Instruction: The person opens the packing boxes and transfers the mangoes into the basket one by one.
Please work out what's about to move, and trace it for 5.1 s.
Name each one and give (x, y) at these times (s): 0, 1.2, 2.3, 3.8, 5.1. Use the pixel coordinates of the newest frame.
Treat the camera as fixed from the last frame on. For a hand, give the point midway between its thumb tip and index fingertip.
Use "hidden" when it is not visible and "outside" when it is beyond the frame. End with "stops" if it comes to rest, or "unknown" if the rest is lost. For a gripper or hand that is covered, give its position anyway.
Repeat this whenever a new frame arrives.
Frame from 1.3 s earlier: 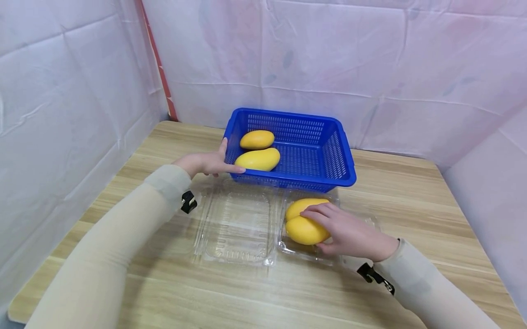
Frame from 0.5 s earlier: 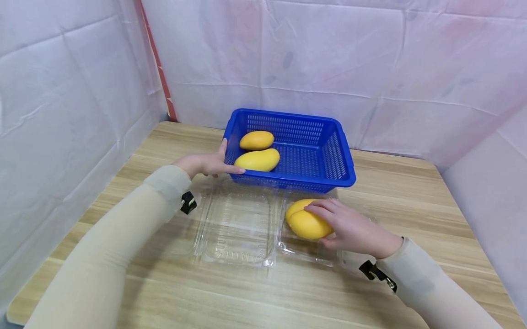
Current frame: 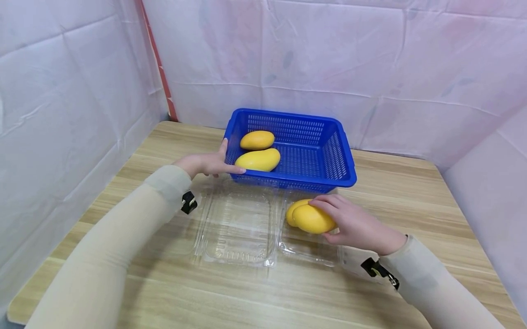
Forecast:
yellow-orange mango: (315, 218) (323, 208) (326, 201) (326, 192) (327, 185)
right hand: (325, 221) (334, 209) (337, 203) (339, 194) (338, 186)

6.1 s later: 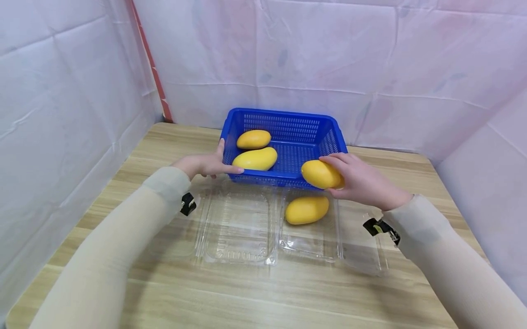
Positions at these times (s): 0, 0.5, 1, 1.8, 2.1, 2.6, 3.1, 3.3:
yellow-orange mango: (323, 175) (323, 167) (323, 165) (321, 163) (321, 163) (316, 164) stops
right hand: (333, 175) (334, 168) (334, 165) (332, 163) (332, 162) (328, 163) stops

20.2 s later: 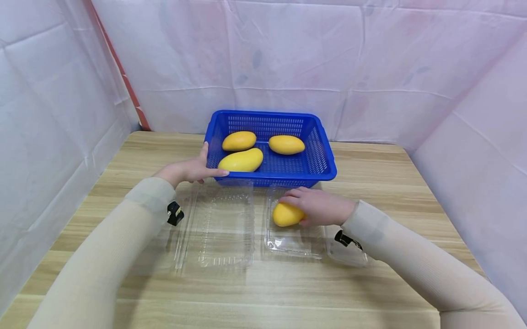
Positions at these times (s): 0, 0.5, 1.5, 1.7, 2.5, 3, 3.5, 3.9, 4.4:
yellow-orange mango: (292, 212) (293, 211) (294, 207) (295, 205) (295, 200) (295, 199) (296, 196) (296, 190) (297, 182)
right hand: (298, 215) (299, 213) (300, 209) (301, 207) (303, 202) (302, 200) (303, 198) (304, 192) (306, 184)

